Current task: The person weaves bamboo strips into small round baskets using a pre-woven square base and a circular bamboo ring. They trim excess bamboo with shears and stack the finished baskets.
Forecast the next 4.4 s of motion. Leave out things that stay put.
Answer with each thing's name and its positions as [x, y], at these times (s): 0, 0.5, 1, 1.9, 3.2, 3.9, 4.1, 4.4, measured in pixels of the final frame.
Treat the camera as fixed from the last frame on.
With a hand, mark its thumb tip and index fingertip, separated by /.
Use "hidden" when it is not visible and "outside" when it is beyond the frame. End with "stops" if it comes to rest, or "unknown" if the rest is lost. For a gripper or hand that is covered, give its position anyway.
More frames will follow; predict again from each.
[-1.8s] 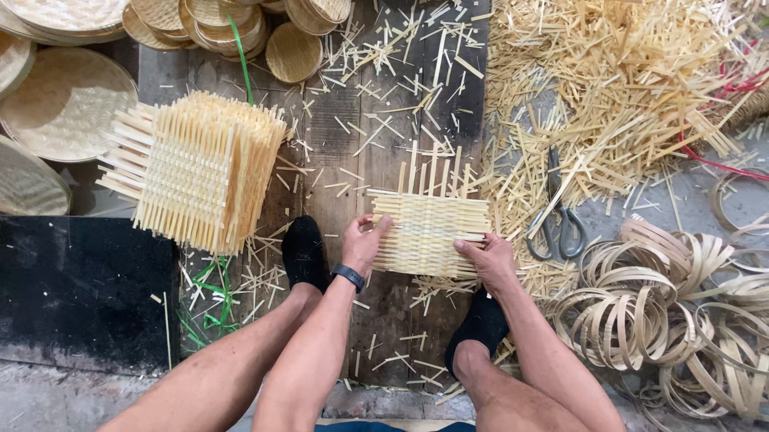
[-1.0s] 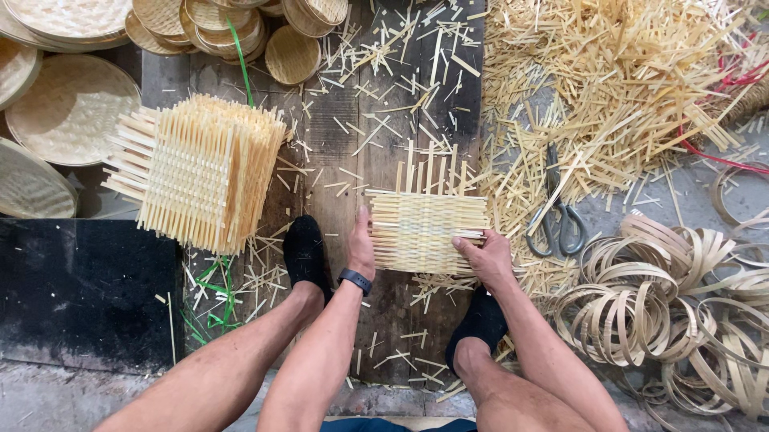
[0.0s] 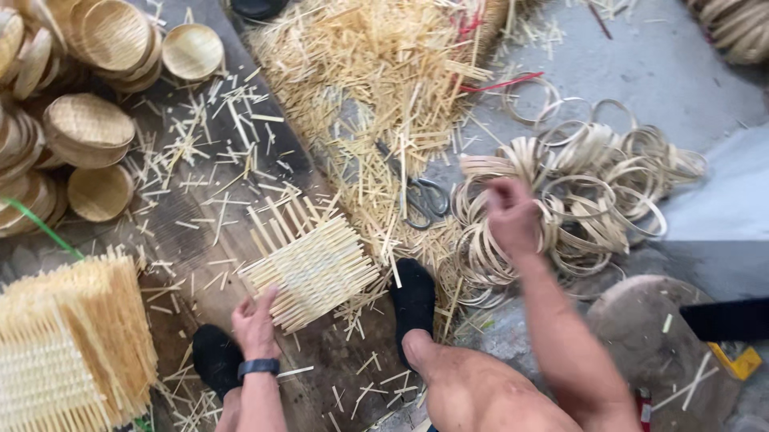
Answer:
woven bamboo base: [310, 271] [293, 277] stops
bamboo ring: hidden hidden [338, 299] [283, 290] [307, 271] [309, 272] stops
left hand: [273, 288]/[246, 295] [268, 270]/[254, 263] [293, 270]/[307, 267] [220, 262]/[257, 272] [279, 281]/[275, 274] [284, 280]/[279, 276] stops
right hand: [491, 195]/[492, 188] [530, 228]/[516, 229] [339, 276]/[330, 250] [277, 247]/[274, 247] [324, 251]/[328, 243] [327, 253]/[329, 247] [331, 254]/[334, 250] [333, 254]/[336, 248]

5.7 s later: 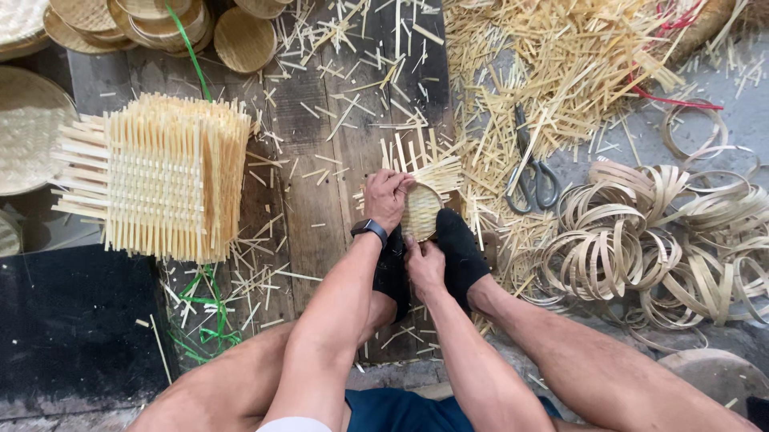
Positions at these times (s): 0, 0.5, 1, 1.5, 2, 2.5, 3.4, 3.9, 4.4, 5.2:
woven bamboo base: [419, 209] [424, 203] [416, 199] [415, 214] [407, 216] [459, 236] [484, 162] [419, 165] [429, 164] [437, 172]
bamboo ring: [418, 211] [419, 208] [412, 213] [411, 217] [403, 217] [421, 201] hidden hidden hidden hidden
metal shears: [527, 166] [527, 166] [527, 166] [527, 166] [527, 166] [527, 166] [531, 177] [444, 239] [485, 214] [453, 230]
round wooden mold with knob: hidden hidden hidden hidden hidden [403, 190] [411, 192] [400, 205] [411, 210] [403, 211]
left hand: [411, 181]/[410, 178] [409, 175]/[407, 175] [405, 177]/[403, 181] [389, 191]/[383, 195] [379, 199]/[379, 200] [408, 226]/[404, 225] [412, 212]/[414, 191] [407, 218]/[396, 194] [409, 230]/[418, 208] [398, 225]/[412, 218]
right hand: [407, 239]/[405, 251] [413, 232]/[411, 247] [426, 180]/[441, 195] [407, 180]/[418, 186] [413, 177]/[416, 184] [588, 153]/[595, 157] [505, 206]/[507, 199] [435, 258]/[442, 268] [466, 236]/[471, 237] [447, 249]/[463, 258]

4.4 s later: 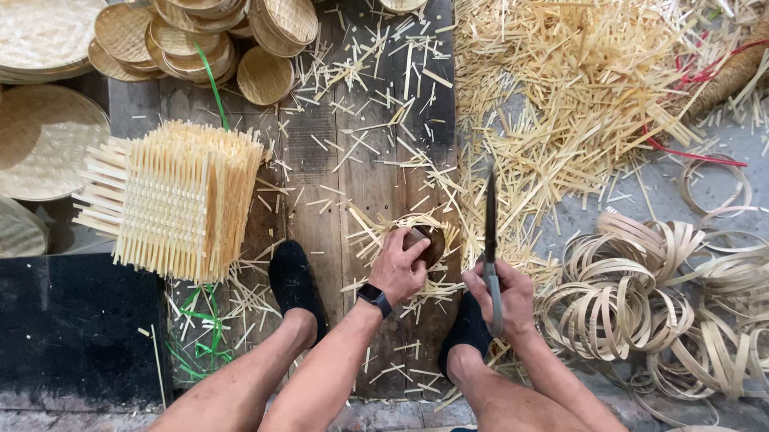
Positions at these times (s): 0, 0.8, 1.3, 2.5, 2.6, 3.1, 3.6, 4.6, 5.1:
woven bamboo base: [415, 223] [423, 230] [427, 208] [428, 226] [429, 226] [423, 222] [425, 223] [425, 236] [428, 237]
metal shears: [490, 258] [462, 266] [482, 253] [488, 239] [486, 237] [484, 240] [480, 243] [494, 243] [495, 238]
left hand: [416, 262]/[427, 241] [405, 256]/[420, 251] [437, 240]/[413, 222] [424, 248]/[416, 219] [425, 248]/[422, 221] [436, 250]/[435, 225] [429, 254]/[433, 227] [429, 261]/[436, 231] [429, 260]/[450, 245]
right hand: [469, 278]/[476, 279] [453, 284]/[470, 295] [478, 272]/[509, 260] [511, 245]/[519, 242] [493, 251]/[517, 240] [492, 255]/[513, 239] [488, 258]/[513, 243] [503, 246]/[518, 247] [509, 245]/[521, 248]

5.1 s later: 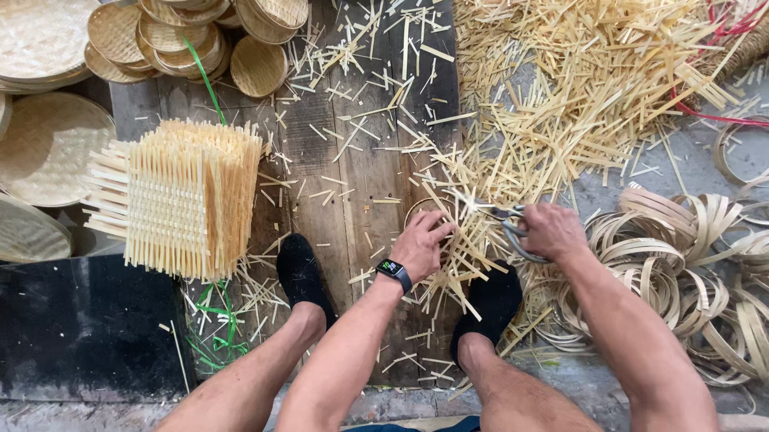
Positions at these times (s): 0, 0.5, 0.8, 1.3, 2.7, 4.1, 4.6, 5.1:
woven bamboo base: [430, 218] [429, 223] [431, 221] [431, 221] [441, 237] [388, 155] outside outside
bamboo ring: hidden [429, 223] [431, 221] [431, 221] [441, 237] [388, 155] outside outside
metal shears: [502, 216] [561, 209] [547, 256] [600, 138] [575, 175] stops
round wooden mold with knob: [430, 226] [428, 224] [430, 223] [430, 223] [442, 235] [475, 247] [433, 230] [412, 220]
bunch of bamboo trimmings: [466, 250] [466, 250] [466, 250] [546, 194] hidden hidden hidden hidden
left hand: [433, 242]/[453, 226] [451, 235]/[415, 211] [467, 254]/[436, 223] [548, 229]/[520, 209] [419, 242]/[426, 243] [349, 161]/[351, 158] [415, 231]/[410, 225] [211, 207]/[164, 194]
right hand: [518, 223]/[531, 225] [551, 232]/[576, 244] [553, 273]/[578, 275] [593, 159]/[616, 175] [468, 241]/[469, 243] [488, 244]/[487, 245] [464, 231]/[450, 234] [448, 237]/[440, 243]

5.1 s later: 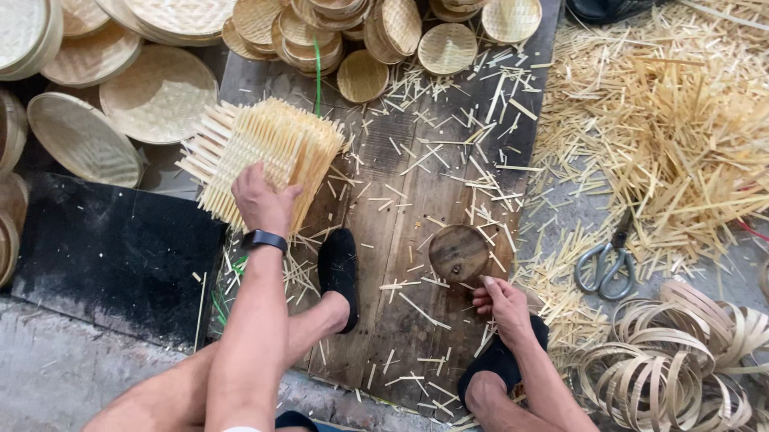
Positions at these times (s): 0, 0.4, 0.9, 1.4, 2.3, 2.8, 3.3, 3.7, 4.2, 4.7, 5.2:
woven bamboo base: [246, 162] [221, 151] [481, 255] [471, 255] [478, 239] stops
bamboo ring: hidden hidden hidden hidden hidden outside [644, 356] [547, 310] [520, 340] [531, 310] [519, 289]
left hand: [293, 186]/[261, 163] [241, 164]/[238, 155] [461, 306]/[481, 286] [434, 250]/[430, 238] [421, 225]/[404, 214] [415, 203]/[409, 196] [600, 311]/[619, 301] [533, 268]/[551, 283] [510, 237]/[502, 294] [516, 238]/[516, 273] [509, 236]/[502, 258]
right hand: [489, 279]/[478, 282] [490, 285]/[478, 287] [514, 266]/[503, 261] [492, 264]/[496, 259] outside outside [762, 345]/[738, 344] [567, 317]/[590, 284] [515, 308]/[514, 292] [530, 272]/[540, 255] [557, 247]/[541, 269]

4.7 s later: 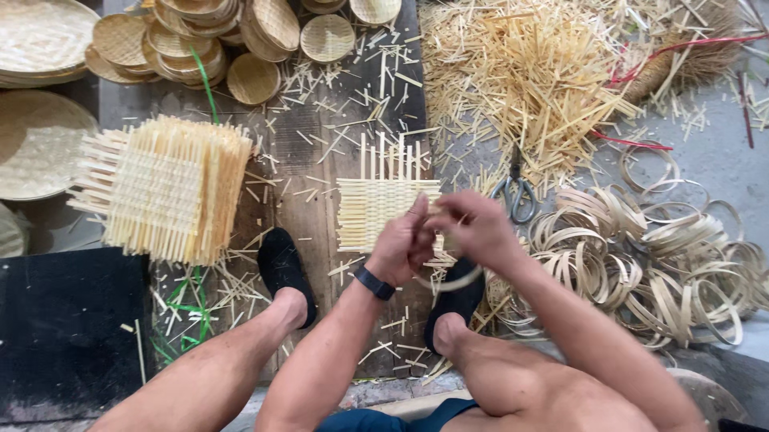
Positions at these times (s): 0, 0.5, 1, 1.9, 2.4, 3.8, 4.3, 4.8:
woven bamboo base: [384, 212] [384, 212] [384, 212] [384, 212] [384, 212] [384, 212] [406, 214] [404, 216]
bamboo ring: [447, 252] [432, 238] [412, 234] [395, 215] [392, 217] [395, 223] [405, 220] [404, 220]
left hand: [417, 194]/[426, 225] [411, 193]/[411, 215] [390, 191]/[377, 209] [364, 207]/[366, 199] [366, 216]/[364, 210] [369, 220]/[364, 214] [406, 191]/[402, 190] [402, 188]/[398, 189]
right hand: [437, 219]/[441, 202] [452, 190]/[445, 215] [425, 191]/[438, 216] [420, 213]/[425, 208] [419, 207]/[423, 202] [420, 215]/[426, 208] [398, 243]/[396, 253] [416, 191]/[426, 200]

